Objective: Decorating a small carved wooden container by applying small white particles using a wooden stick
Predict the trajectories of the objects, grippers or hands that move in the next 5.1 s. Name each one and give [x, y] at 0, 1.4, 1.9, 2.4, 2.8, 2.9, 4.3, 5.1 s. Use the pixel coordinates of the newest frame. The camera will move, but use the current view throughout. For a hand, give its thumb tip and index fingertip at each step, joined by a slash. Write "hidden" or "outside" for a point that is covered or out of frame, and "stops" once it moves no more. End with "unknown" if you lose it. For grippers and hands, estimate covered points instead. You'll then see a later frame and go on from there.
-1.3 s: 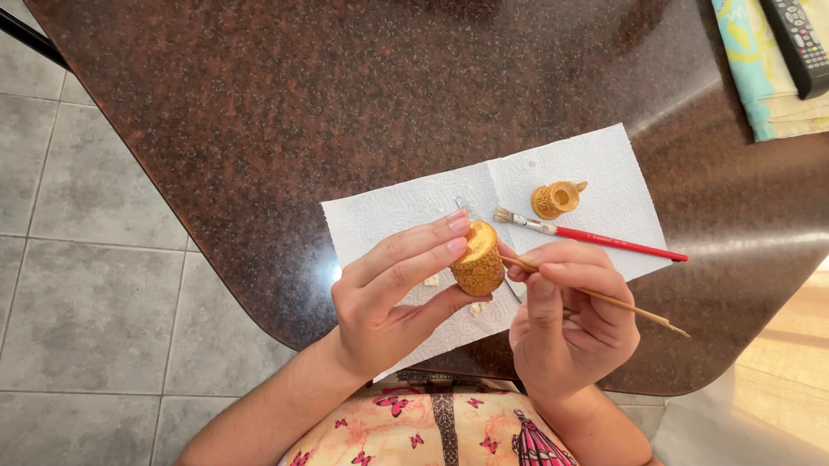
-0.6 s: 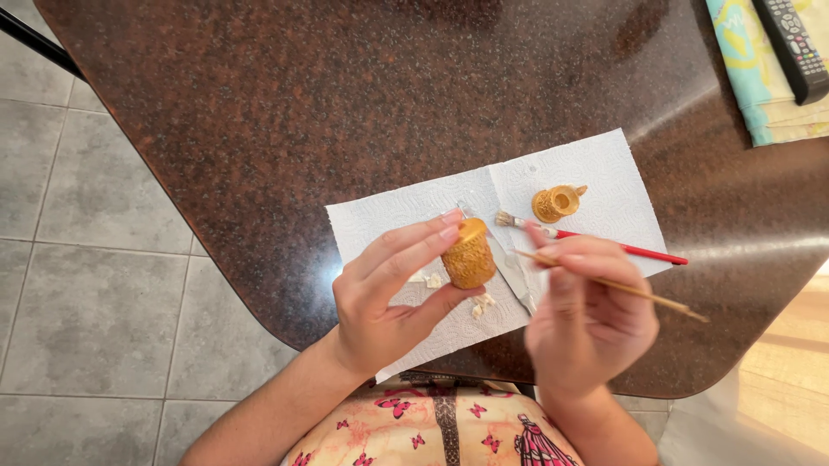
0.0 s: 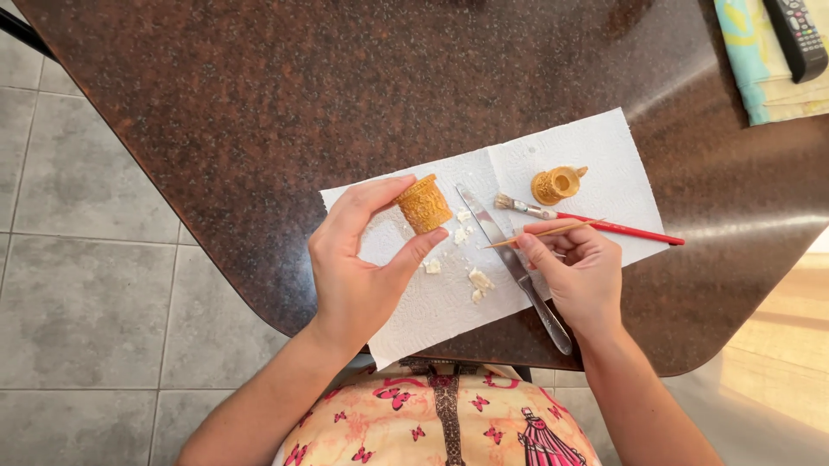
carved golden cylindrical container: [424, 205] [474, 233] [475, 237] [473, 235] [472, 236] [472, 236] [463, 230] [451, 224]
thin wooden stick: [547, 233] [565, 232] [596, 261] [590, 258] [592, 259] [593, 257] [615, 245] [550, 300]
left hand: [442, 230]/[410, 185] [484, 281]/[459, 210] [488, 277]/[464, 221] [485, 274]/[463, 218] [485, 273]/[461, 220] [486, 275]/[462, 220] [477, 266]/[453, 214] [464, 255]/[443, 203]
right hand: [521, 238]/[526, 233] [544, 235]/[536, 227] [538, 248]/[547, 245] [536, 247]/[542, 244] [535, 248]/[542, 245] [537, 245]/[546, 243] [581, 238]/[567, 233] [530, 293]/[532, 284]

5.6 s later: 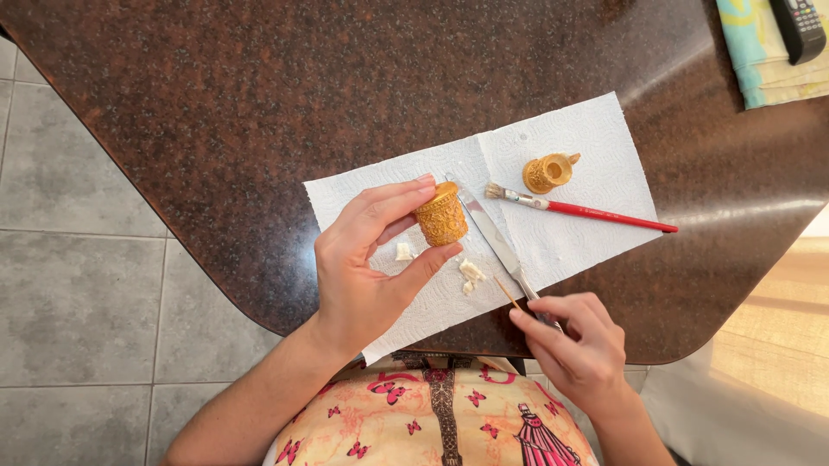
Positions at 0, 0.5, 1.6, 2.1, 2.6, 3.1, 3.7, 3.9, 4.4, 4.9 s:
carved golden cylindrical container: [440, 215] [442, 215] [486, 217] [485, 217] [483, 216] [488, 214] stops
thin wooden stick: [534, 326] [560, 350] [637, 270] [624, 269] [622, 260] stops
left hand: [456, 247]/[432, 194] [457, 247]/[434, 194] [496, 255]/[476, 204] [493, 255]/[475, 204] [489, 252]/[475, 204] stops
right hand: [529, 319]/[515, 314] [535, 354]/[536, 344] [555, 244]/[567, 248] [550, 240]/[557, 243] [549, 237]/[556, 236] [546, 238]/[551, 238] [546, 236]/[550, 236] [548, 236]/[556, 235] [544, 236]/[550, 236] [545, 240]/[547, 237]

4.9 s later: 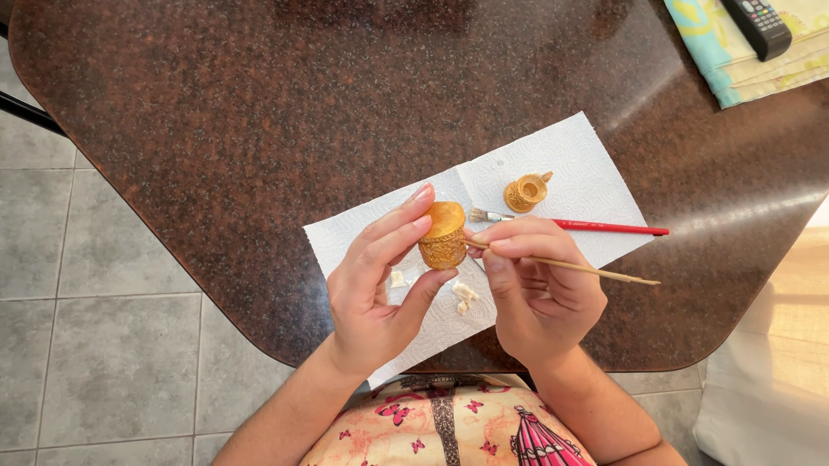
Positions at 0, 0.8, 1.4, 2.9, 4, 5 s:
thin wooden stick: [562, 263] [565, 266] [564, 271] [565, 270] [594, 260] [537, 337]
right hand: [496, 252]/[497, 249] [499, 252]/[501, 251] [497, 256]/[498, 256] [498, 256]/[499, 255] [526, 246]/[530, 243] [519, 323]/[521, 323]

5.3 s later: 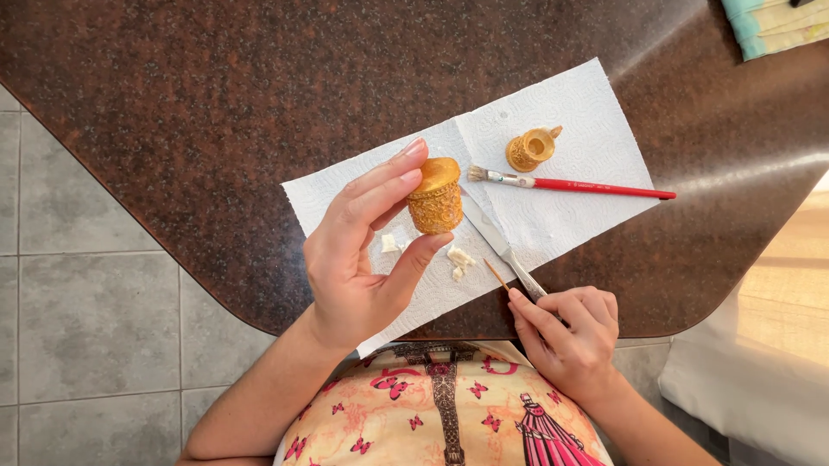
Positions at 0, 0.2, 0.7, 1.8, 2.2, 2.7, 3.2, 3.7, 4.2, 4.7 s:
thin wooden stick: [531, 318] [532, 321] [535, 331] [538, 327] [568, 337] [551, 271] [558, 216] [574, 221] stops
right hand: [518, 298]/[513, 296] [513, 303]/[514, 297] [520, 309]/[521, 313] [550, 321]/[520, 292] [553, 330]/[539, 320] [505, 285]/[497, 280] [511, 210]/[510, 213] stops

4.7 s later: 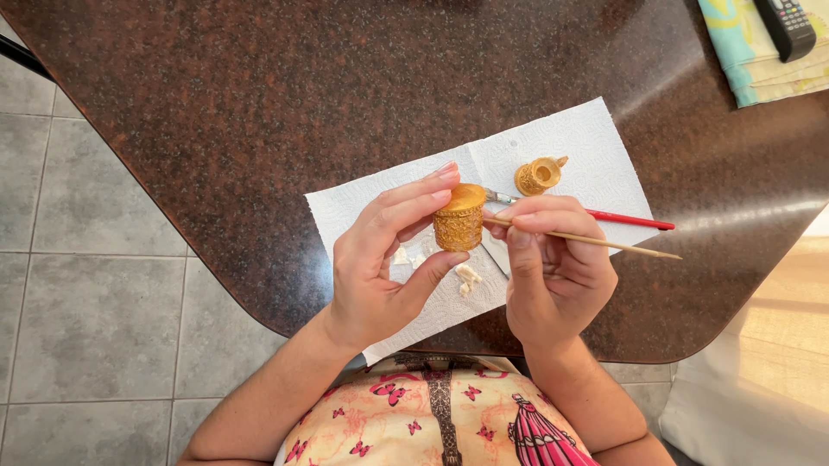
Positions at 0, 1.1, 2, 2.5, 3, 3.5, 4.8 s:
right hand: [522, 227]/[521, 227] [523, 229]/[521, 232] [521, 227]/[521, 232] [519, 231]/[514, 237] [521, 231]/[516, 234] [520, 233]/[515, 237] [514, 233]/[513, 241]

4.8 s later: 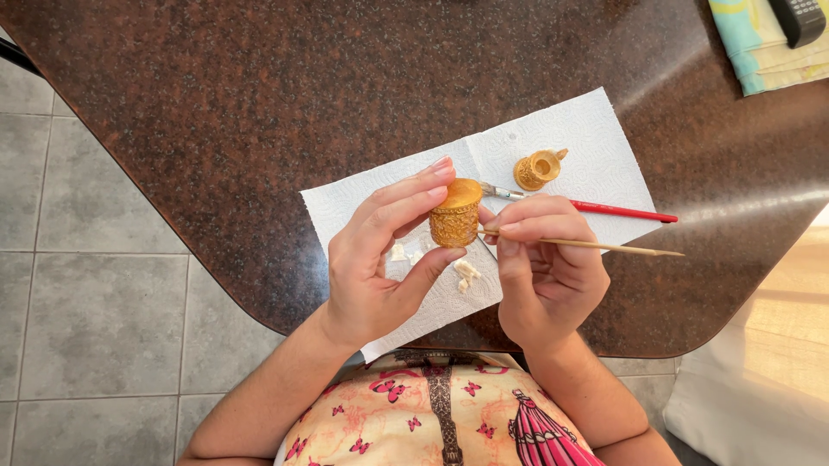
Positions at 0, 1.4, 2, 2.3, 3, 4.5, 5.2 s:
carved golden cylindrical container: [455, 214] [454, 215] [455, 215] [455, 215] [454, 214] [454, 212] [427, 195]
thin wooden stick: [580, 243] [580, 246] [579, 247] [581, 247] [581, 239] [575, 234] [571, 282]
left hand: [457, 250]/[441, 193] [457, 251]/[443, 194] [458, 250]/[444, 196] [457, 251]/[442, 195] [454, 252]/[438, 195] [455, 250]/[440, 194] [439, 231]/[407, 177]
right hand: [510, 229]/[509, 237] [508, 232]/[507, 241] [509, 234]/[506, 240] [509, 234]/[507, 240] [518, 231]/[518, 236] [511, 227]/[509, 233] [523, 270]/[520, 272]

